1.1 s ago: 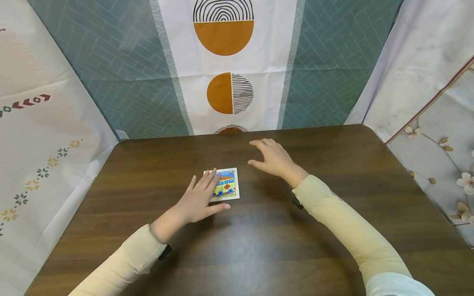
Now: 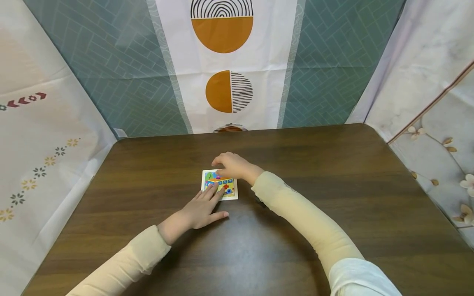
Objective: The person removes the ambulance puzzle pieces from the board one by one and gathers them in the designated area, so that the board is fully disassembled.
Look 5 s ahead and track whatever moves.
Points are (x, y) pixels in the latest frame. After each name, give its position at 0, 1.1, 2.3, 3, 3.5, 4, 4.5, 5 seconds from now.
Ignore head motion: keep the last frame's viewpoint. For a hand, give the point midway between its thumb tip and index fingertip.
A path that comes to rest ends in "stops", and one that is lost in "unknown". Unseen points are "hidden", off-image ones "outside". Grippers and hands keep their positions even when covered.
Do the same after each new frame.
green corner puzzle piece: (209, 176) (209, 176) (209, 176) (209, 176) (208, 176) (208, 175) (214, 171) (228, 164)
right hand: (212, 170) (205, 173) (199, 170) (199, 171) (204, 174) (207, 172) (211, 167) (225, 160)

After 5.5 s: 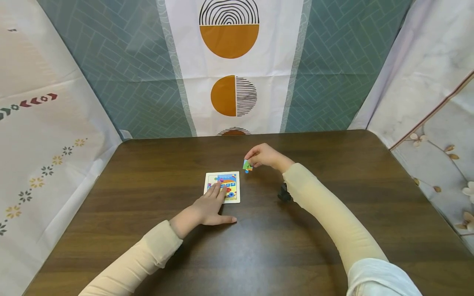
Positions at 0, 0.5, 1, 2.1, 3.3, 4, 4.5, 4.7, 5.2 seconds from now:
green corner puzzle piece: (247, 166) (260, 173) (264, 175) (265, 175) (265, 175) (265, 175) (265, 175) (265, 175) hidden
right hand: (245, 161) (258, 168) (262, 171) (256, 164) (220, 173) stops

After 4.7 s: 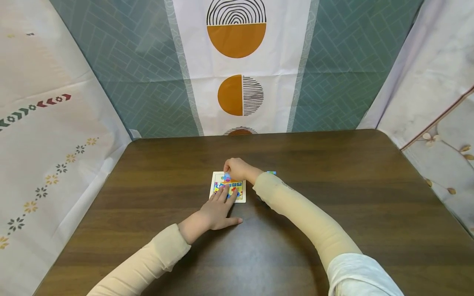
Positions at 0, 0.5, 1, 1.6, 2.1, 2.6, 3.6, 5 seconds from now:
blue and red edge puzzle piece: (227, 177) (227, 177) (226, 176) (228, 176) (228, 176) (228, 176) (230, 171) (281, 170)
right hand: (225, 174) (224, 174) (224, 174) (229, 173) (230, 173) (230, 174) (231, 167) (282, 167)

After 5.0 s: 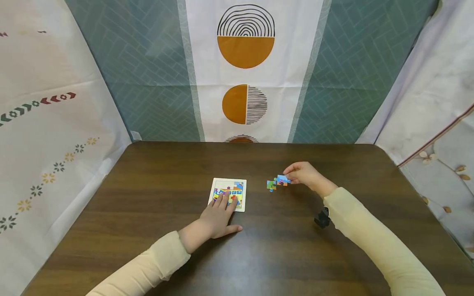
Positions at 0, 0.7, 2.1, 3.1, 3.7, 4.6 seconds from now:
blue and red edge puzzle piece: (282, 179) (290, 185) stops
right hand: (283, 176) (291, 181) (264, 174) (238, 182) stops

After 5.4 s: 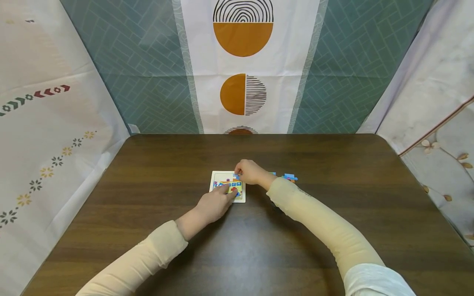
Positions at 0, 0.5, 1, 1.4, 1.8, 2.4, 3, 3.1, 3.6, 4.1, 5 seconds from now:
blue and orange corner puzzle piece: (238, 178) (238, 178) (238, 178) (237, 177) (237, 176) (238, 176) (238, 176) (238, 175) (240, 175) (255, 171) (307, 172)
left hand: (232, 198) (237, 203) (237, 203) (237, 206) (239, 206) stops
right hand: (235, 177) (235, 175) (234, 173) (232, 176) (234, 176) (236, 174) (236, 173) (236, 173) (238, 172) (254, 167) (306, 167)

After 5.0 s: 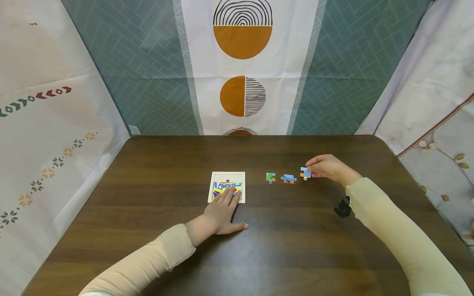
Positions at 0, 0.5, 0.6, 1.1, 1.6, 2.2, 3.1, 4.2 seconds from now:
right hand: (305, 168) (309, 174) (309, 174) (309, 173) (310, 169) (306, 172) (305, 176) (264, 168)

